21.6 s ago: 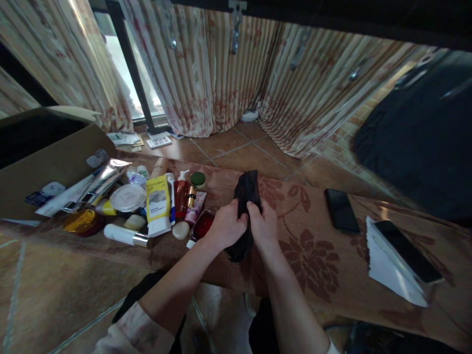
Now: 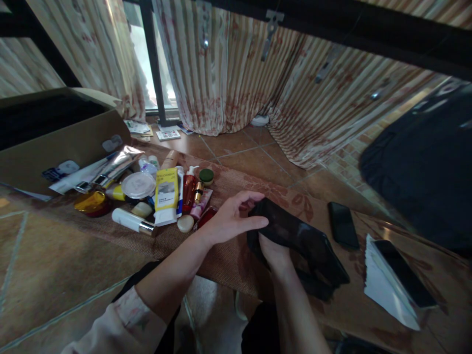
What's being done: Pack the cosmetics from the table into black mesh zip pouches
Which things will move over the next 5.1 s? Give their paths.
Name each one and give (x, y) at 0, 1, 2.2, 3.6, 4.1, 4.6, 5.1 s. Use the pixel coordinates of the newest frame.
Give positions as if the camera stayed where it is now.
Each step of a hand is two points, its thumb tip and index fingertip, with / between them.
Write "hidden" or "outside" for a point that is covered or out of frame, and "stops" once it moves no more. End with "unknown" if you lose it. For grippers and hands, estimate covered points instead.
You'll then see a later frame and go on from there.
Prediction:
black mesh zip pouch: (297, 242) (291, 241) (287, 239) (285, 239) (284, 237) (282, 236) (278, 234)
left hand: (268, 223)/(269, 200) (266, 237)/(283, 217) (252, 199)/(260, 204) (254, 198)/(261, 204) (256, 204)/(263, 205) (259, 218)/(264, 212) (255, 220)/(260, 213)
right hand: (253, 219)/(252, 208) (248, 226)/(246, 213) (253, 215)/(256, 213) (257, 217)/(260, 219) (256, 219)/(261, 224) (251, 226)/(254, 220) (248, 229)/(250, 220)

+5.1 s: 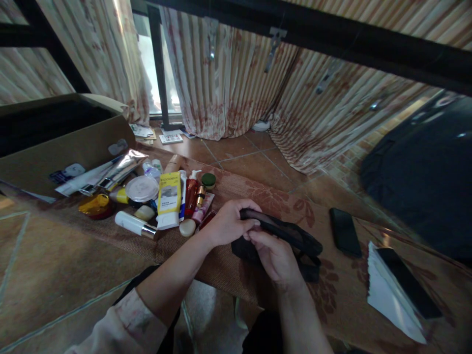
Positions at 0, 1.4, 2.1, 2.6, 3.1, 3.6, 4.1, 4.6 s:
black mesh zip pouch: (280, 240) (275, 247) (274, 250) (281, 247) (280, 245) (265, 232) (267, 228) (282, 218)
left hand: (257, 225)/(262, 219) (251, 217)/(251, 196) (250, 222)/(262, 213) (252, 224)/(269, 213) (247, 220)/(266, 201) (241, 207)/(247, 197) (245, 205)/(246, 198) (249, 209)/(240, 192)

